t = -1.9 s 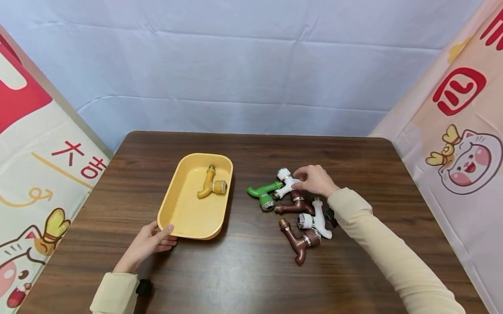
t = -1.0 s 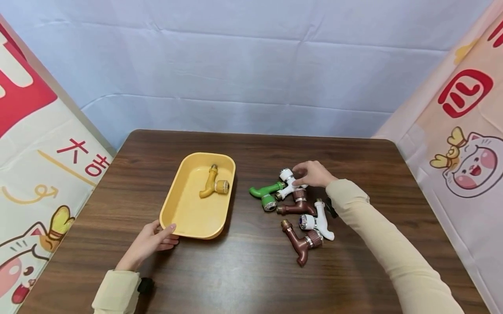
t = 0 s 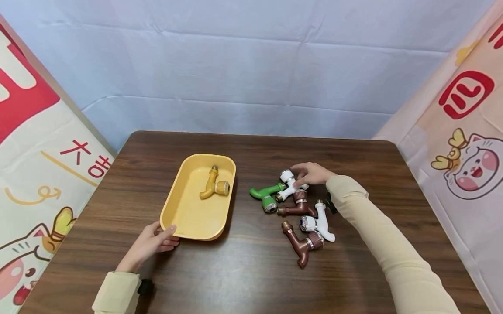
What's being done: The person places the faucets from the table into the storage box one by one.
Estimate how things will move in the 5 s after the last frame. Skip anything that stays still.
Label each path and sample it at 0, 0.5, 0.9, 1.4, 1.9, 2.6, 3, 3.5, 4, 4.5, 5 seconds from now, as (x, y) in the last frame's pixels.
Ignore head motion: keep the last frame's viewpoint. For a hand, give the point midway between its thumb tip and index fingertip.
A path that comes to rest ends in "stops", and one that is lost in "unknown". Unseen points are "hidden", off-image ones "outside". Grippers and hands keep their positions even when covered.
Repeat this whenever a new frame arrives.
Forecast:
right hand: (298, 177) (303, 183) (305, 184) (304, 185) (304, 180) (303, 177) (305, 176) (307, 174) (308, 174) (310, 175) (313, 173)

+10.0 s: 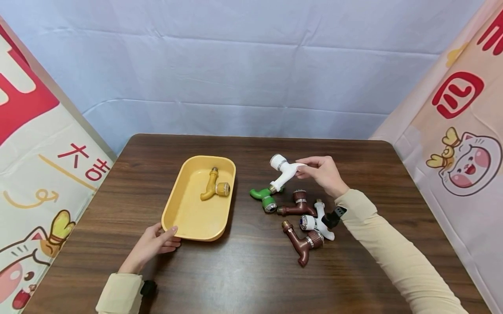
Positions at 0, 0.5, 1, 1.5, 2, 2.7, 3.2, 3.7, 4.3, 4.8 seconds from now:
white faucet: (288, 170) (287, 169) (284, 168) (281, 168) (277, 167) (274, 167) (271, 166) (268, 165) (264, 163) (261, 162)
right hand: (303, 164) (302, 164) (298, 163) (295, 163) (291, 162) (288, 162) (285, 161) (282, 160) (278, 158) (276, 157)

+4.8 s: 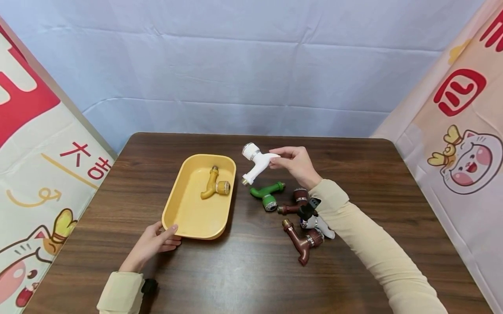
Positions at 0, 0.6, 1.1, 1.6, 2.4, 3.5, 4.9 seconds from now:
white faucet: (261, 160) (258, 160) (253, 160) (249, 163) (243, 164) (237, 166) (228, 167)
right hand: (275, 156) (272, 155) (268, 155) (262, 157) (257, 157) (251, 160) (241, 160)

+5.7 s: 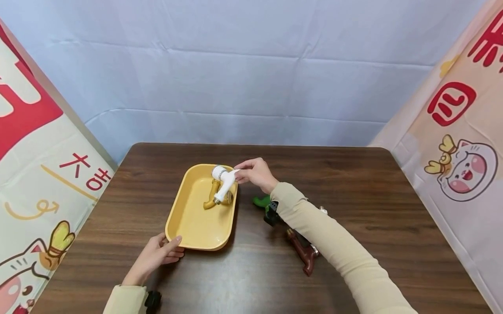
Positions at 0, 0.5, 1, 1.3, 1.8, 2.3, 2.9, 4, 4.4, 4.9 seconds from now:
white faucet: (227, 179) (226, 178) (223, 178) (222, 178) (219, 177) (217, 176) (213, 177) (208, 179) stops
right hand: (240, 171) (238, 171) (236, 171) (235, 171) (231, 170) (228, 170) (225, 170) (219, 173) stops

